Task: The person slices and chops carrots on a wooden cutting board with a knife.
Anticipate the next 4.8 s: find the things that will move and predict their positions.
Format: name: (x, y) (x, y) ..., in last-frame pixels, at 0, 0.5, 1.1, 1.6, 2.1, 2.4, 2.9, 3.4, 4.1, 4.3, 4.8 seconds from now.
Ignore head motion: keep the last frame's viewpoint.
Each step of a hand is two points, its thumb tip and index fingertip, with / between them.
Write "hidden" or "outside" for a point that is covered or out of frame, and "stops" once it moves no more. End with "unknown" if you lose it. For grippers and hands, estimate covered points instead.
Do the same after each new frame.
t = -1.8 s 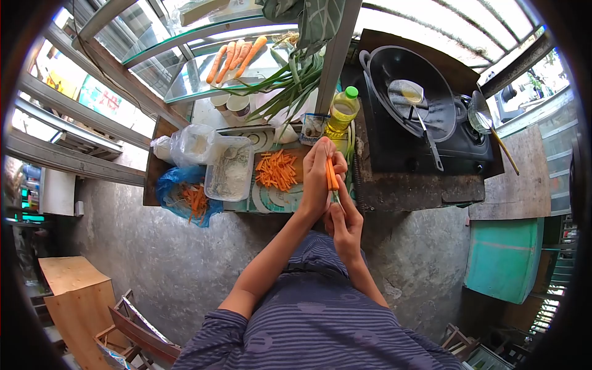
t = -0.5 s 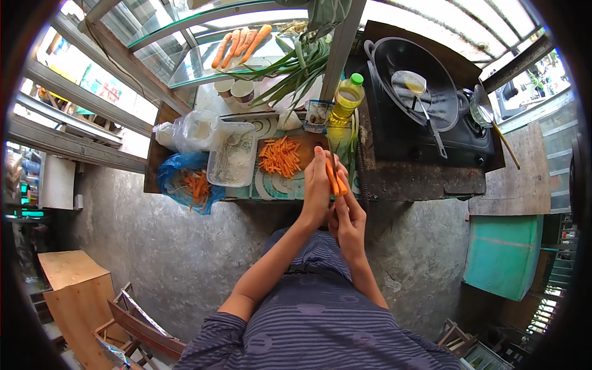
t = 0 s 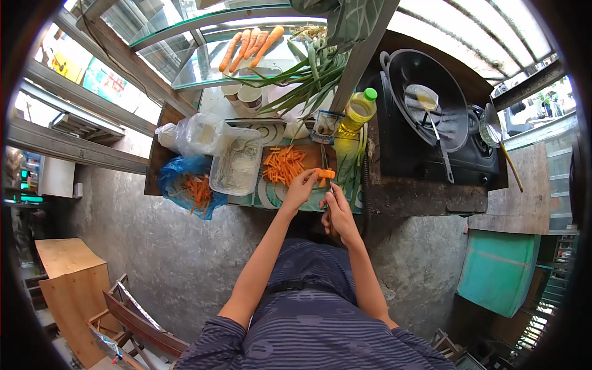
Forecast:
short carrot piece: (329, 174) (326, 160) stops
thick carrot piece: (321, 173) (318, 164) stops
left hand: (316, 174)/(320, 172) (314, 171)/(312, 165) (314, 167)/(313, 167) (318, 166)/(316, 166) (318, 165)/(315, 166) (319, 165)/(315, 166) (318, 165)/(314, 166) (316, 165)/(313, 166) (313, 167)/(308, 168) (310, 164)/(306, 166) (315, 157)/(315, 164)
right hand: (330, 193)/(329, 183) (321, 175)/(324, 166) (321, 174)/(323, 164) (322, 177)/(324, 163) (322, 186)/(326, 169) (322, 186)/(326, 168) (319, 186)/(323, 168) (316, 184)/(325, 164) (321, 187)/(334, 171) (330, 180)/(337, 169) (321, 169)/(327, 169)

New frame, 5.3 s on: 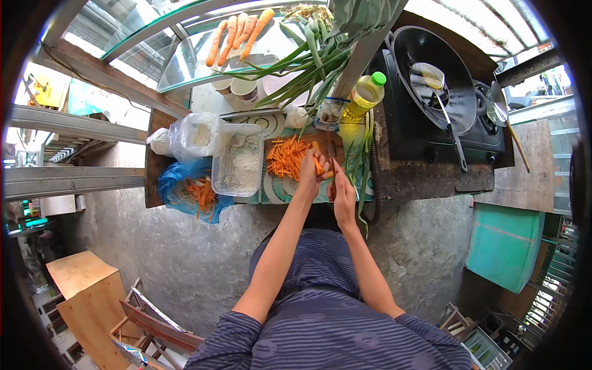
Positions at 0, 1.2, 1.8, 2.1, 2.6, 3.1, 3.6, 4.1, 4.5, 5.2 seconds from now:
kitchen knife: (331, 155) (300, 174) (300, 177) (297, 183) (301, 181) (323, 165) (328, 155) (330, 161) (328, 160) (326, 158)
thick carrot piece: (318, 165) (312, 172) (306, 176) (307, 180) (315, 182) (319, 166) (321, 157) (325, 156) (323, 156) (322, 163)
left hand: (314, 146)/(318, 157) (315, 147)/(314, 162) (300, 139)/(306, 162) (307, 141)/(307, 166) (314, 145)/(313, 171) (308, 157)/(322, 159) (323, 152)/(321, 149) (327, 153)/(326, 154) (325, 152)/(324, 158) (321, 155)/(318, 158)
right hand: (336, 175)/(333, 160) (314, 199)/(318, 176) (311, 209)/(313, 183) (310, 213)/(311, 185) (314, 210)/(318, 184) (322, 187)/(327, 168) (331, 170)/(331, 164) (332, 174)/(332, 164) (328, 171)/(329, 162) (328, 176)/(329, 169)

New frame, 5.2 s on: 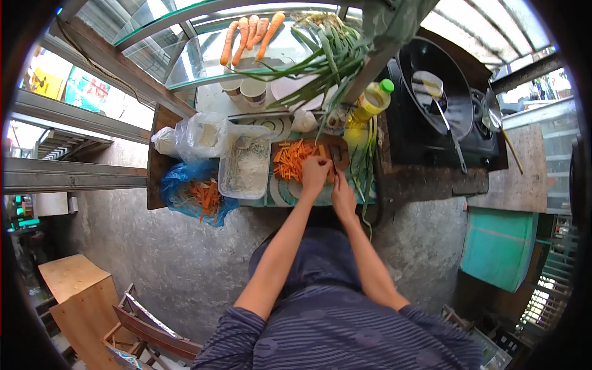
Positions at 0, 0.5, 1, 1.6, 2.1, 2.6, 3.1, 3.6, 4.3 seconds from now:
kitchen knife: (333, 161) (335, 157) (347, 165) (340, 156) (339, 158) (337, 159) (347, 162) (350, 161) (346, 168)
thick carrot piece: (329, 166) (331, 168) (332, 163) (332, 155) (331, 153) (333, 152) (345, 152) (350, 152) (345, 160)
left hand: (329, 159)/(326, 162) (331, 168)/(326, 162) (334, 170)/(326, 162) (328, 156)/(335, 158) (328, 156)/(331, 151) (329, 154)/(332, 156) (340, 154)/(343, 158) (344, 154)/(347, 157) (338, 151)/(337, 176)
right hand: (335, 179)/(335, 172) (340, 168)/(337, 163) (350, 176)/(345, 175) (350, 177)/(343, 174) (349, 182)/(341, 180) (342, 183)/(340, 176) (346, 191)/(346, 180) (354, 188)/(348, 180) (353, 197)/(347, 189)

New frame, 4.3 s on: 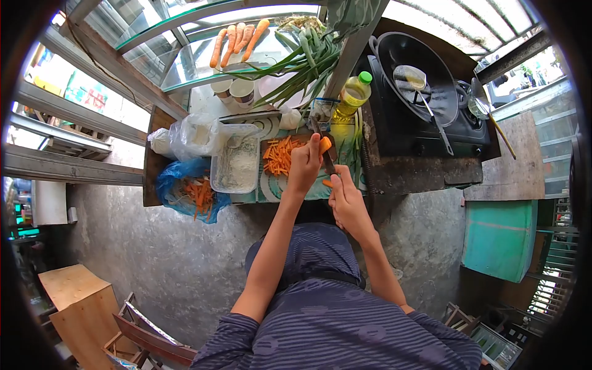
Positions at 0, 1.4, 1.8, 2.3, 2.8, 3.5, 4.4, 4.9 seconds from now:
thick carrot piece: (325, 144) (314, 142) (314, 145) (312, 149) (316, 148) stops
left hand: (316, 135)/(319, 161) (307, 140)/(323, 159) (311, 144)/(324, 163) (312, 155)/(308, 150) (317, 151)/(313, 149) stops
right hand: (333, 177)/(329, 172) (325, 178)/(325, 163) (323, 179)/(327, 165) (323, 166)/(323, 167) (324, 164)/(324, 160) (321, 179)/(327, 160) (318, 177)/(323, 156) (319, 175)/(324, 155)

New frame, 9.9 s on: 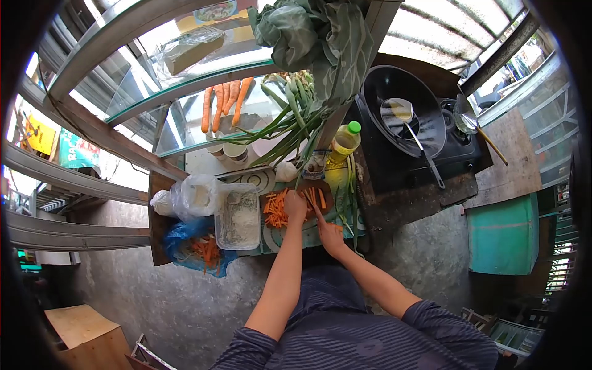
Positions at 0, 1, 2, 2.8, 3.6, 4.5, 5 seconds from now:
kitchen knife: (313, 202) (324, 202) (324, 206) (314, 207) (310, 206) (358, 215) (360, 221)
left hand: (302, 196)/(302, 201) (304, 191)/(309, 182) (298, 203)/(296, 200) (304, 203)/(300, 199) (303, 202)/(300, 202) (305, 197)/(303, 191) (328, 205)/(319, 198)
right hand: (319, 225)/(318, 206) (325, 223)/(328, 208) (326, 226)/(329, 211) (321, 227)/(321, 212) (317, 228)/(317, 209) (362, 237)/(364, 225) (364, 240)/(366, 229)

